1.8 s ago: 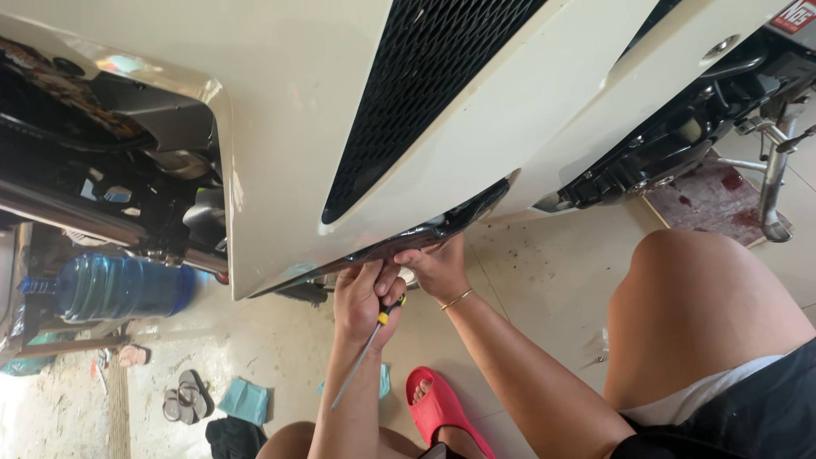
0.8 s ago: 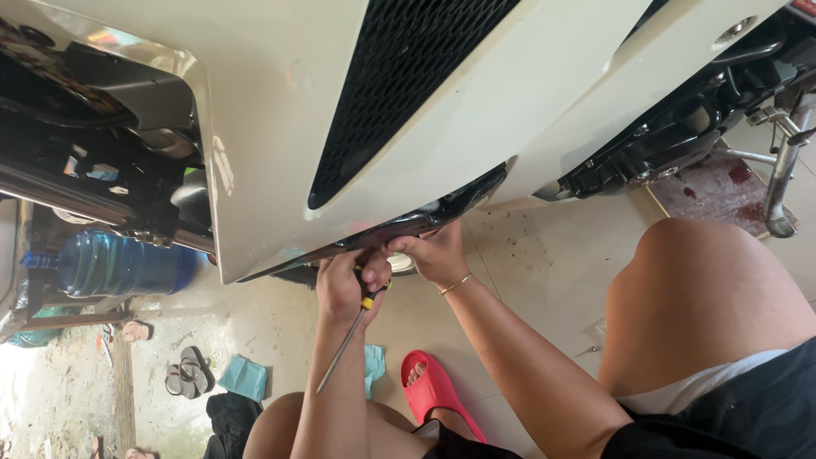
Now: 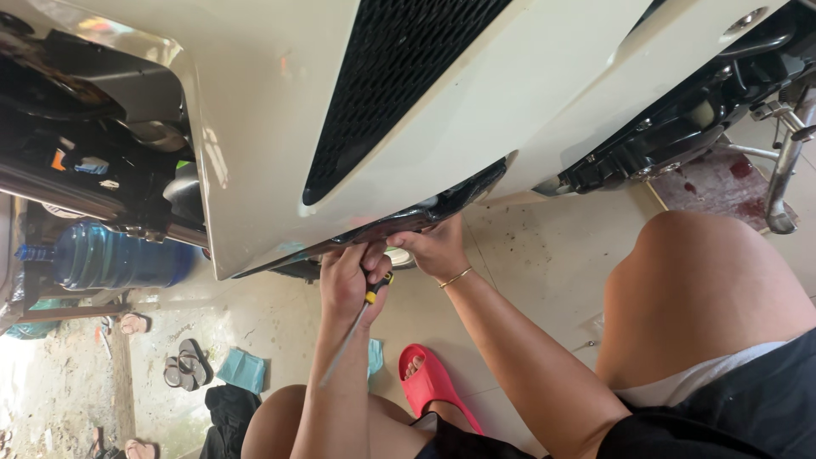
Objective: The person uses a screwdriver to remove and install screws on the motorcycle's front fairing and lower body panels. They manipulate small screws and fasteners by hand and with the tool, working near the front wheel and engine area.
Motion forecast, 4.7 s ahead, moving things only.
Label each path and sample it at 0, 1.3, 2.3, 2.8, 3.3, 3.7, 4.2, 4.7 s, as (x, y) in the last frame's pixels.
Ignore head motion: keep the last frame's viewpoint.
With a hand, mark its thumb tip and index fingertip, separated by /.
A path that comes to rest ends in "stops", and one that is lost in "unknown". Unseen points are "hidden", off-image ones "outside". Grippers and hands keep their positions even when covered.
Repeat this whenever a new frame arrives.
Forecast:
black and yellow T-handle screwdriver: (365, 307) (383, 307) (376, 311) (382, 308) (368, 319) (382, 303) (411, 316) (378, 335)
left hand: (365, 237)/(368, 229) (372, 238)/(377, 236) (370, 236)/(382, 237) (377, 234)/(382, 233) (365, 237)/(377, 246) (364, 233)/(370, 246) (378, 237)/(381, 238) (324, 277)/(332, 260)
right hand: (393, 239)/(397, 207) (399, 241)/(405, 194) (391, 241)/(405, 202) (392, 238)/(405, 197) (383, 234)/(392, 214) (396, 210)/(401, 210) (433, 191)/(430, 203) (349, 267)/(406, 280)

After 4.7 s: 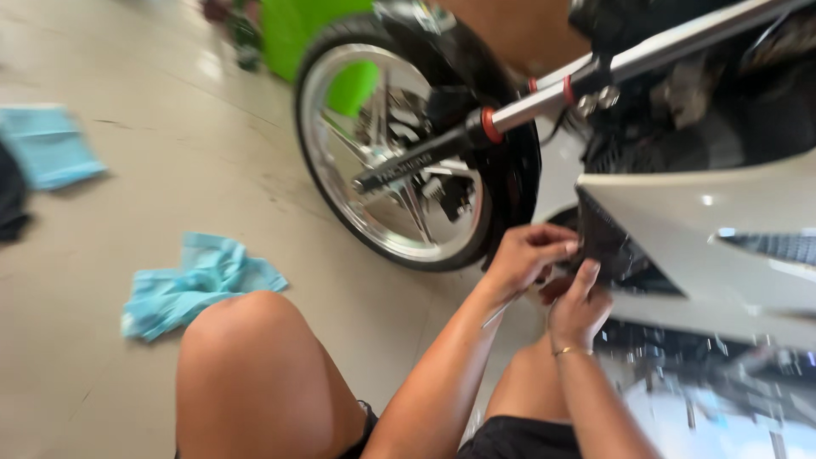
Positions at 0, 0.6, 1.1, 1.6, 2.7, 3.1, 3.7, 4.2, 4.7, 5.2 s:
black and yellow T-handle screwdriver: (507, 306) (509, 287) (511, 271) (526, 296) (523, 301) (494, 287) (471, 273) (470, 274) (468, 274) (476, 273)
small silver screw: hidden (564, 222) (575, 239) (584, 255) (584, 255) (572, 233) (559, 221) stops
left hand: (570, 247)/(570, 242) (558, 230)/(568, 214) (568, 227)/(576, 219) (576, 236)/(572, 251) (578, 243)/(566, 256) (557, 227)/(561, 241) (549, 213)/(548, 223) (551, 218)/(551, 218) stops
right hand: (592, 259)/(549, 291) (577, 253)/(624, 252) (580, 260)/(640, 257) (572, 258)/(645, 260) (575, 256)/(633, 267) (577, 257)/(653, 254) (570, 251)/(629, 243) (568, 248)/(617, 245) (578, 248)/(613, 257) (573, 239)/(606, 250)

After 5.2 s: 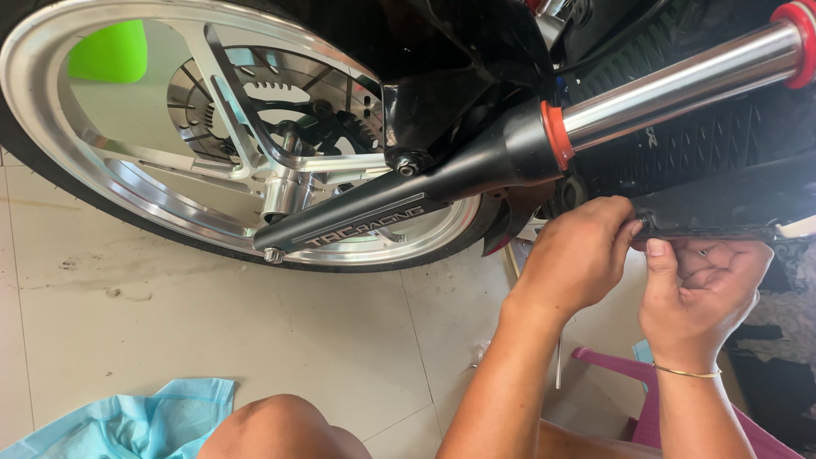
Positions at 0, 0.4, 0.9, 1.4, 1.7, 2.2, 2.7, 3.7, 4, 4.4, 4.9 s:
black and yellow T-handle screwdriver: (558, 351) (554, 352) (557, 346) (560, 341) (562, 337) (550, 336) (537, 334) (544, 355) (550, 340) (572, 326) (605, 310)
left hand: (636, 223)/(626, 224) (633, 225)/(619, 235) (626, 230)/(622, 225) (636, 230)/(629, 220) (629, 211)/(621, 238) (630, 224)/(621, 228) (629, 235)/(610, 224) (611, 231)/(617, 220) (638, 230)/(619, 225) (616, 229)/(622, 214) (553, 236)/(564, 214)
right hand: (657, 241)/(705, 245) (655, 242)/(703, 243) (655, 241)/(702, 243) (659, 241)/(705, 245) (654, 238)/(702, 241) (650, 241)/(697, 243) (648, 237)/(694, 239) (648, 234)/(695, 239) (656, 240)/(703, 241) (656, 246)/(711, 242) (602, 315)/(609, 281)

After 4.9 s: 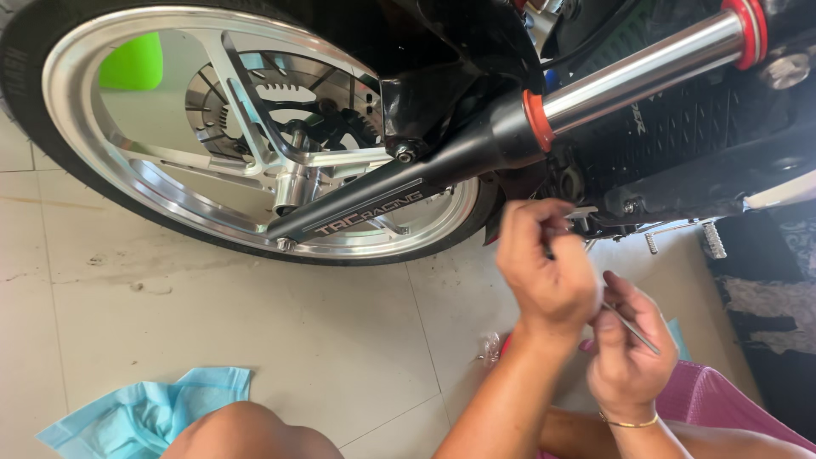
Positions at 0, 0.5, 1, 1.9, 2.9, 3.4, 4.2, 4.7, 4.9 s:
black and yellow T-handle screwdriver: (607, 306) (529, 228) (533, 222) (540, 222) (564, 223) (566, 222) (557, 222) stops
small silver screw: (631, 207) (631, 207) (629, 203) (632, 208) (671, 228) (663, 225) stops
left hand: (553, 230)/(565, 208) (448, 251)/(474, 221) (475, 228)/(483, 254) (488, 225)/(493, 249) (513, 230)/(510, 252) (519, 241)/(513, 214) (511, 241)/(531, 222) (505, 226)/(486, 186) (510, 227)/(501, 191)
right hand: (605, 311)/(613, 277) (587, 209)/(557, 217) (591, 204)/(561, 212) (602, 203)/(568, 211) (660, 230)/(668, 239) (657, 232)/(661, 240) (661, 226)/(662, 237) stops

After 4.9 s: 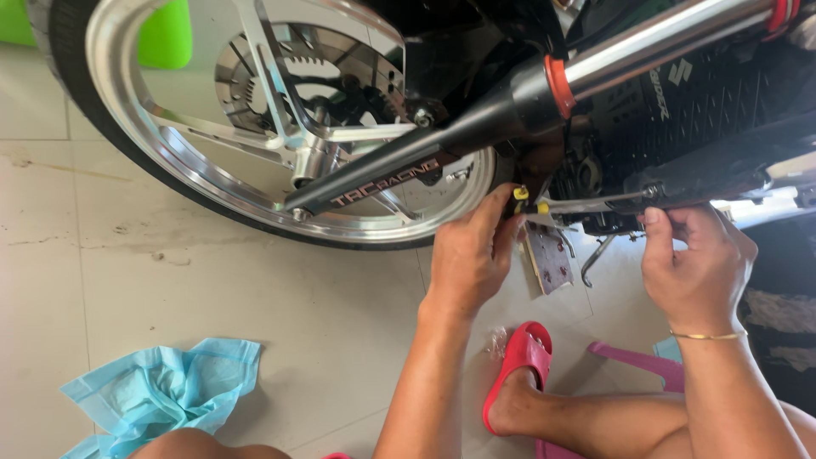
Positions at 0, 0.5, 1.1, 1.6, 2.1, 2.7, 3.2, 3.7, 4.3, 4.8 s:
black and yellow T-handle screwdriver: (562, 204) (559, 198) (563, 192) (561, 193) (565, 193) (565, 198) (568, 192) (565, 183) stops
small silver screw: (651, 193) (644, 190) (647, 188) (646, 185) (650, 186) (652, 187) (660, 183) (661, 172) (653, 174) (652, 177)
left hand: (521, 216)/(512, 183) (517, 214)/(521, 188) (524, 215)/(529, 187) (518, 216)/(499, 180) (521, 228)/(510, 187) (522, 214)/(521, 191) (518, 201)/(518, 173) (502, 190)/(513, 166) (504, 193)/(508, 197) (507, 199)/(506, 174)
right hand: (655, 211)/(657, 219) (650, 210)/(649, 221) (654, 209)/(652, 219) (652, 205)/(649, 214) (654, 208)/(655, 221) (657, 207)/(657, 216) (569, 209)/(540, 219) (541, 181)/(529, 198) (535, 194)/(524, 194) (531, 174)/(536, 220)

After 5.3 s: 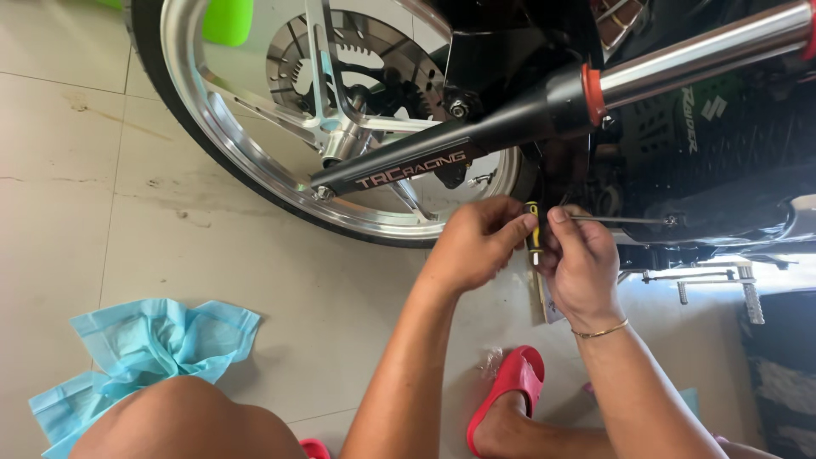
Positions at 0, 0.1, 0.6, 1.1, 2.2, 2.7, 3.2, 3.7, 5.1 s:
black and yellow T-handle screwdriver: (579, 218) (577, 215) (578, 213) (575, 210) (567, 212) (567, 214) (575, 212) (553, 218) (603, 290)
small silver screw: (671, 221) (667, 218) (666, 216) (666, 215) (659, 208) (660, 213) (660, 216) hidden hidden
left hand: (531, 217)/(523, 225) (533, 218)/(523, 220) (524, 221)/(526, 195) (525, 218)/(530, 191) (510, 197)/(516, 221) (520, 206)/(529, 204) (532, 217)/(536, 185) (513, 218)/(515, 200) (554, 271)/(543, 276)
right hand: (555, 210)/(553, 227) (556, 212)/(552, 228) (553, 197)/(555, 250) (544, 195)/(549, 230) (538, 204)/(542, 233) (539, 207)/(549, 235) (547, 212)/(542, 224) (647, 227)/(614, 206) (699, 285)/(687, 300)

